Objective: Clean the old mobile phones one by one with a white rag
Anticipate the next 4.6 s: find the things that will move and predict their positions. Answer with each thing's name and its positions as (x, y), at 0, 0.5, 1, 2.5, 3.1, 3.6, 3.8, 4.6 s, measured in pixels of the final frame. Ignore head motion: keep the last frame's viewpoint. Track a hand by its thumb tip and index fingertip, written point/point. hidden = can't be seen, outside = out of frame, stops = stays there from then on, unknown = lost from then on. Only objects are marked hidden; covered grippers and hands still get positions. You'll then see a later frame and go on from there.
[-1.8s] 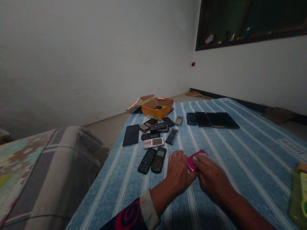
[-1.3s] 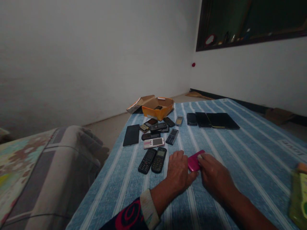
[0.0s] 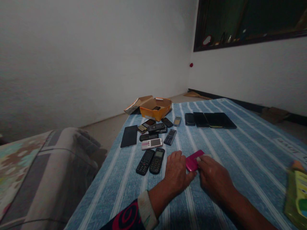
pink mobile phone: (193, 161) (195, 159) (193, 161) (190, 159) (191, 157) (192, 155) stops
small white rag: (199, 159) (193, 161) (198, 156) (196, 154) (197, 150) (197, 148) (192, 150) (193, 155)
left hand: (194, 173)/(186, 163) (191, 171)/(186, 164) (194, 172)/(187, 164) (193, 163)/(189, 163) (190, 160)/(191, 163) (190, 159)/(192, 161) (188, 158)/(191, 161) (189, 158)/(191, 156)
right hand: (203, 168)/(196, 166) (196, 172)/(186, 166) (203, 164)/(194, 160) (202, 165)/(193, 158) (201, 160)/(193, 153) (201, 159)/(193, 151) (197, 164)/(188, 155) (198, 161)/(190, 152)

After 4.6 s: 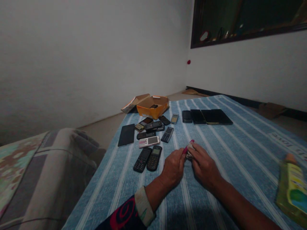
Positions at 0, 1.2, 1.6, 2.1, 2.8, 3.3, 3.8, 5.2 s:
pink mobile phone: (186, 151) (186, 159) (186, 158) (188, 158) (188, 157) (189, 158) (188, 158) (188, 163)
left hand: (185, 155)/(188, 153) (180, 158)/(184, 162) (182, 159)/(185, 160) (189, 167)/(187, 158) (188, 168)/(188, 156) (187, 169)/(188, 157) stops
right hand: (195, 158)/(186, 149) (193, 166)/(181, 158) (194, 159)/(184, 152) (195, 163)/(188, 154) (197, 159)/(189, 152) (197, 157)/(188, 150) (196, 157)/(187, 151) (193, 161)/(184, 155)

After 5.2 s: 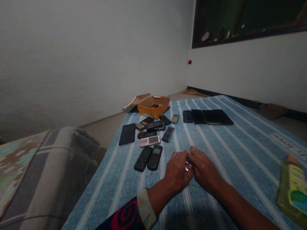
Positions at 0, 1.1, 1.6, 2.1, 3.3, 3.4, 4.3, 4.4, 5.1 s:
small white rag: (191, 150) (190, 152) (188, 153) (189, 151) (191, 149) (191, 149) (188, 153) (188, 154) (186, 155)
left hand: (190, 168)/(190, 158) (189, 166)/(188, 158) (188, 167)/(188, 155) (190, 165)/(189, 159) (192, 175)/(194, 160) (192, 174)/(194, 158) (195, 174)/(190, 150) (195, 172)/(190, 150) (186, 165)/(186, 149)
right hand: (194, 161)/(185, 155) (195, 161)/(186, 154) (194, 163)/(184, 156) (193, 161)/(185, 154) (197, 158)/(187, 151) (197, 158)/(188, 151) (193, 162)/(183, 159) (193, 163)/(185, 164) (191, 165)/(180, 163)

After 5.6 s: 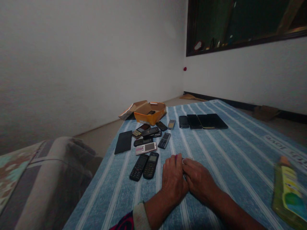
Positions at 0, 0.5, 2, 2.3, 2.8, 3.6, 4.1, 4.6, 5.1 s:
pink mobile phone: (183, 171) hidden (181, 163) (182, 162) (180, 164) (186, 160) (183, 163) stops
small white rag: (183, 162) hidden (184, 159) (188, 156) (184, 160) (183, 161) (190, 158) (193, 157) (193, 158)
left hand: (182, 175)/(181, 156) (183, 177)/(180, 160) (181, 169)/(178, 154) (180, 171)/(178, 155) (178, 177)/(179, 159) (176, 178)/(179, 158) (181, 174)/(180, 159) (181, 171)/(176, 166) (181, 172)/(175, 167)
right hand: (186, 172)/(178, 170) (186, 172)/(177, 169) (190, 169)/(182, 164) (194, 166)/(185, 160) (190, 171)/(181, 167) (182, 175)/(175, 177) (195, 165)/(187, 163) (200, 163)/(191, 163) (199, 163)/(191, 163)

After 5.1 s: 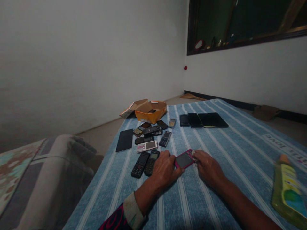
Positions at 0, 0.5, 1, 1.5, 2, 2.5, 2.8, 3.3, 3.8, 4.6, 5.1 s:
small white rag: (194, 156) (193, 156) (193, 156) (193, 155) (189, 153) (186, 156) (188, 154) (186, 156) (191, 155) (186, 158) (189, 159)
left hand: (182, 170)/(176, 165) (180, 168)/(177, 162) (181, 168)/(177, 165) (178, 167)/(177, 162) (179, 164)/(180, 165) (180, 164)/(182, 168) stops
right hand: (200, 161)/(191, 160) (199, 161)/(190, 160) (199, 161)/(189, 159) (198, 160)/(189, 154) (195, 162)/(186, 156) (191, 166)/(183, 161) (192, 163)/(185, 158) (191, 165)/(182, 161) (197, 160)/(188, 156) (191, 165)/(183, 164) (194, 162)/(186, 161)

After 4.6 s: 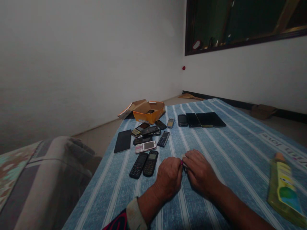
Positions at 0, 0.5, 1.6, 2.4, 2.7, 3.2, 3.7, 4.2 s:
pink mobile phone: (182, 164) (183, 161) (180, 164) (182, 163) (181, 161) (187, 155) (184, 155) (185, 153)
small white rag: (184, 158) (187, 159) (183, 158) (183, 159) (181, 159) (193, 151) (186, 152) (190, 151)
left hand: (180, 165)/(181, 170) (180, 165)/(181, 169) (179, 165)/(179, 169) (181, 164)/(182, 168) (179, 162)/(181, 165) (184, 160)/(183, 162) (184, 158)/(185, 159) (183, 158)/(184, 159)
right hand: (189, 165)/(181, 164) (192, 162)/(184, 161) (187, 167)/(179, 163) (188, 165)/(180, 162) (184, 161)/(179, 162) (196, 153)/(189, 150) (190, 157)/(182, 151) (193, 154)/(186, 148)

